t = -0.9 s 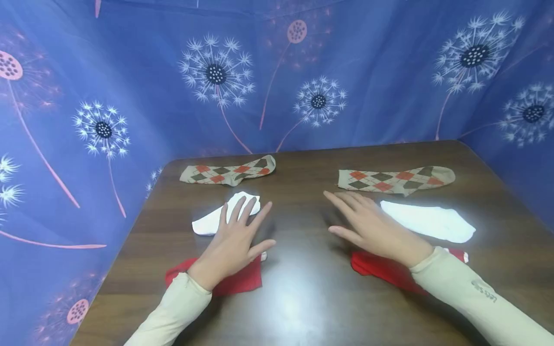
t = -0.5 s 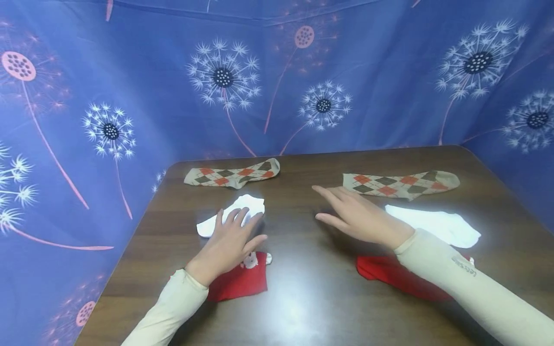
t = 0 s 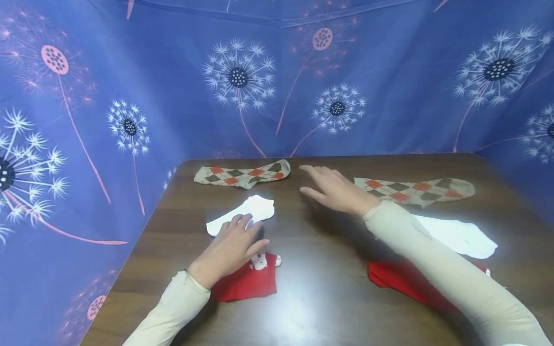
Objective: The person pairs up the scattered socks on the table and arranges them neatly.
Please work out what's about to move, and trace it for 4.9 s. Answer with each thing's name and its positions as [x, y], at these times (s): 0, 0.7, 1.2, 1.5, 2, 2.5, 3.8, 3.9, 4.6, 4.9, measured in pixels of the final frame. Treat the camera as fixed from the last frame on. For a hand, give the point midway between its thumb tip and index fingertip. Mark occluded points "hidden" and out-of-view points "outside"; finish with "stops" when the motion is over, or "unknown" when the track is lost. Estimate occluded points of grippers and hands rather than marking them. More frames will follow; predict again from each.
beige argyle sock: [242, 176] [242, 176] [242, 176] [247, 176] [240, 176] [243, 178] [261, 174] [264, 176] [296, 200] [303, 213]
left hand: [269, 239] [281, 239] [247, 197] [228, 177] [209, 178] [205, 177] [216, 173] [220, 174] [240, 198] [244, 210]
right hand: [306, 178] [289, 165] [285, 166] [281, 165] [280, 172] [288, 172] [316, 168] [323, 169] [362, 191] [377, 205]

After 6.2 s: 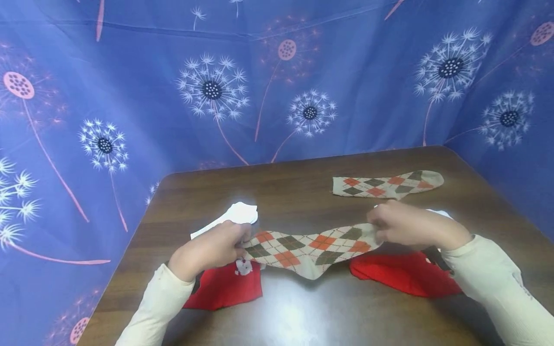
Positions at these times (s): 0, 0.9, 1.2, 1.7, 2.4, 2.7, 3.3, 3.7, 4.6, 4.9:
beige argyle sock: [309, 252] [325, 295] [330, 317] [333, 324] [333, 319] stops
left hand: [248, 254] [256, 290] [267, 322] [282, 315] [296, 261] [295, 250] [314, 219] [330, 203] [355, 195] [358, 191]
right hand: [387, 237] [408, 279] [414, 309] [412, 302] [397, 233] [406, 215] [420, 192] [427, 182] [441, 169] [443, 171]

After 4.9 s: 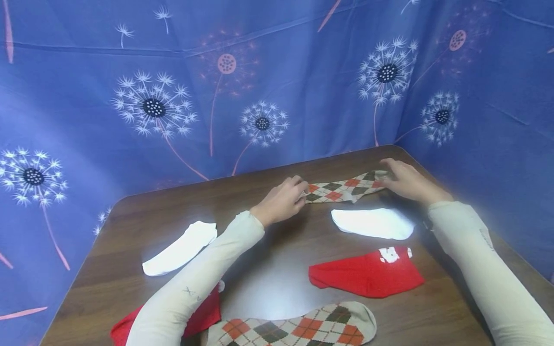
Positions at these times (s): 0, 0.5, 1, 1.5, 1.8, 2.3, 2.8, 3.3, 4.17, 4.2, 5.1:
beige argyle sock: [345, 189] [343, 189] [343, 194] [345, 195] [343, 195] [337, 193] [328, 190] [318, 190] [301, 198] [301, 199] [286, 214]
left hand: [311, 197] [312, 195] [312, 194] [311, 195] [309, 196] [300, 192] [286, 188] [277, 189] [257, 198] [257, 199] [239, 219]
right hand: [388, 171] [379, 173] [382, 183] [393, 188] [391, 186] [388, 184] [381, 181] [375, 179] [360, 186] [360, 186] [351, 196]

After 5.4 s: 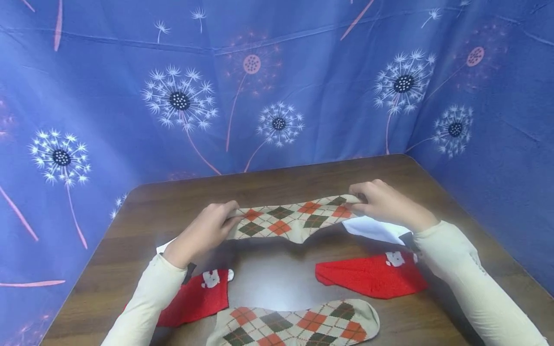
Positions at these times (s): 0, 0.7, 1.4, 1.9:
beige argyle sock: [296, 219] [293, 235] [293, 267] [296, 304]
left hand: [244, 221] [239, 237] [227, 264] [229, 286]
right hand: [361, 206] [361, 220] [366, 252] [370, 285]

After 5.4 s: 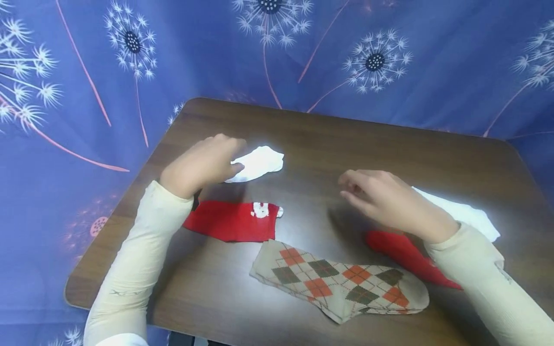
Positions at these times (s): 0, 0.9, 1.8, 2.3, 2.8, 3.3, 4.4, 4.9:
white ankle sock: [253, 164] [253, 164] [249, 171] [257, 172] [271, 174] [291, 180] [326, 202] [339, 216]
left hand: [245, 164] [215, 171] [220, 175] [224, 175] [239, 177] [260, 183] [295, 205] [306, 216]
right hand: [347, 194] [286, 155] [282, 163] [290, 159] [302, 164] [325, 172] [368, 199] [379, 213]

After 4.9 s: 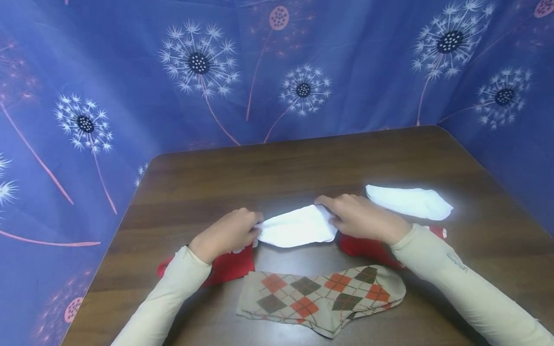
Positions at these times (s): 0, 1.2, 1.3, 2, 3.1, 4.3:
white ankle sock: [297, 228] [303, 235] [303, 235] [307, 239] stops
left hand: [265, 235] [271, 238] [271, 238] [279, 228] [326, 217] [365, 202]
right hand: [328, 217] [339, 231] [340, 232] [360, 221] [409, 205] [440, 192]

